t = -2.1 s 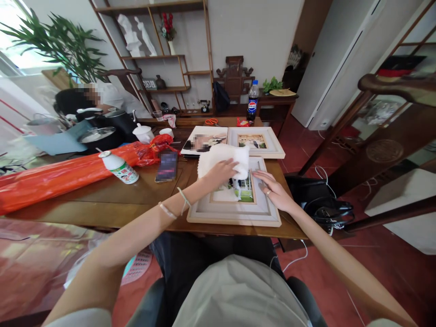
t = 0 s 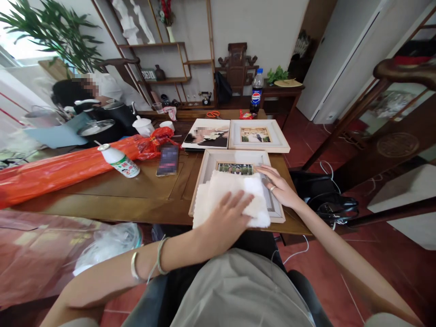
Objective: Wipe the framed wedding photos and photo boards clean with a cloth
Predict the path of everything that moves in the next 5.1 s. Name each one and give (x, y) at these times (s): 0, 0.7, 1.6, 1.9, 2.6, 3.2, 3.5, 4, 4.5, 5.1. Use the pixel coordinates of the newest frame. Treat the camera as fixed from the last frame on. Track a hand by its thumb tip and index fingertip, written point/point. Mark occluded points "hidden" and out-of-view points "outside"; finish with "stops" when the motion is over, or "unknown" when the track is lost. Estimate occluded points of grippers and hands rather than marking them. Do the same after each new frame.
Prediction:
white cleaning cloth: (231, 201) (232, 178) (250, 156) (233, 157) (206, 195) (207, 169) (222, 190) (211, 157) (208, 195) (211, 174)
left hand: (246, 221)/(249, 218) (248, 192)/(249, 189) (254, 169)/(264, 166) (238, 171)/(247, 172) (214, 213)/(226, 208) (220, 183)/(224, 178) (231, 212)/(237, 207) (219, 169)/(222, 166) (219, 215)/(225, 209) (224, 184)/(227, 180)

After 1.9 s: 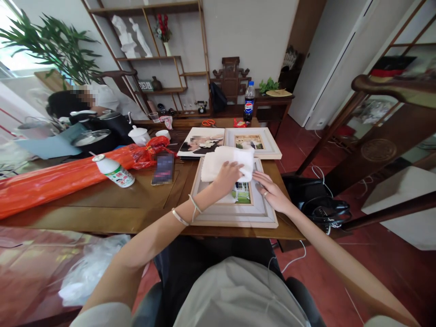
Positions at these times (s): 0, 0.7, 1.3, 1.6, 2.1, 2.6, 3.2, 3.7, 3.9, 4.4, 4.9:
white cleaning cloth: (228, 164) (201, 203) (202, 177) (217, 198) (206, 165) (203, 203) (206, 181) (211, 175) (220, 173) (230, 201) (218, 174)
left hand: (233, 178)/(242, 178) (209, 222)/(221, 216) (215, 190)/(219, 186) (226, 220)/(232, 214) (214, 176)/(217, 173) (214, 223)/(220, 216) (219, 192)/(222, 187) (227, 189)/(228, 182) (233, 183)/(237, 177) (247, 221)/(248, 215) (225, 190)/(234, 185)

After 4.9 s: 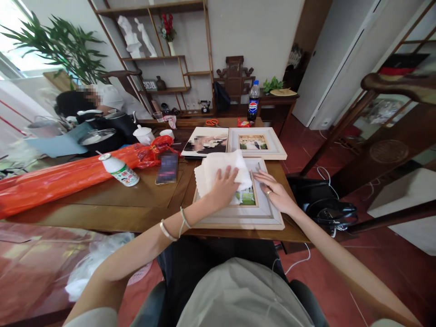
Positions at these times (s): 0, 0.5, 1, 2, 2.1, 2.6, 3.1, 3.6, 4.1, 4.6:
white cleaning cloth: (222, 174) (229, 196) (242, 162) (230, 196) (215, 189) (227, 204) (228, 170) (227, 195) (207, 185) (206, 173)
left hand: (230, 189)/(238, 184) (243, 219)/(247, 209) (246, 174)/(253, 174) (245, 210)/(247, 207) (231, 199)/(234, 196) (241, 225)/(245, 220) (241, 186)/(242, 184) (241, 218)/(243, 210) (217, 201)/(224, 198) (215, 186)/(221, 183)

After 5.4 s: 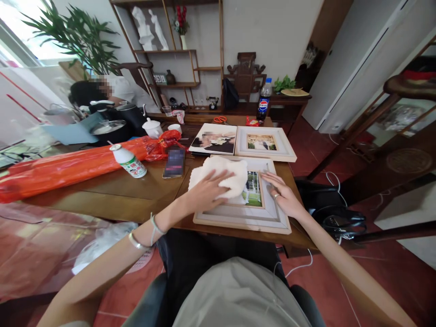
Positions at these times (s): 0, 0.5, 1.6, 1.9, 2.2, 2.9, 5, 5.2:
white cleaning cloth: (218, 179) (219, 173) (212, 198) (223, 205) (245, 204) (247, 204) (244, 164) (234, 172)
left hand: (225, 199)/(227, 193) (219, 186)/(229, 184) (230, 220)/(227, 218) (244, 232)/(238, 231) (265, 229)/(259, 225) (263, 227)/(260, 222) (255, 175)/(254, 176) (246, 187)/(248, 187)

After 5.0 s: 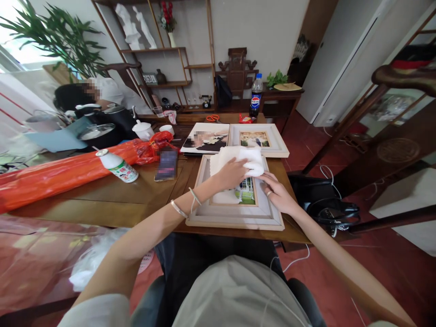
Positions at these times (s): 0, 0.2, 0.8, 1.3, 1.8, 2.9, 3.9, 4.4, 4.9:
white cleaning cloth: (236, 163) (226, 171) (213, 170) (207, 181) (200, 164) (211, 167) (209, 178) (210, 185) (218, 191)
left hand: (247, 173)/(248, 174) (239, 185)/(242, 185) (223, 183)/(228, 179) (208, 198)/(224, 195) (203, 176)/(214, 176) (218, 181)/(223, 176) (217, 191)/(227, 188) (221, 200)/(228, 194) (233, 209)/(237, 208)

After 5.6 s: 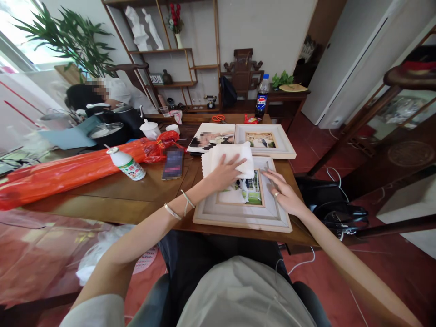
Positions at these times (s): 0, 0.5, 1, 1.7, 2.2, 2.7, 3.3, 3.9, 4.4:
white cleaning cloth: (228, 162) (242, 220) (234, 164) (242, 211) (215, 180) (252, 162) (212, 194) (220, 159) (236, 215)
left hand: (238, 178)/(242, 176) (253, 243)/(256, 240) (245, 179)/(247, 178) (255, 233)/(257, 229) (227, 197)/(230, 194) (258, 175)/(263, 177) (218, 208)/(229, 210) (229, 177)/(231, 169) (240, 234)/(250, 232)

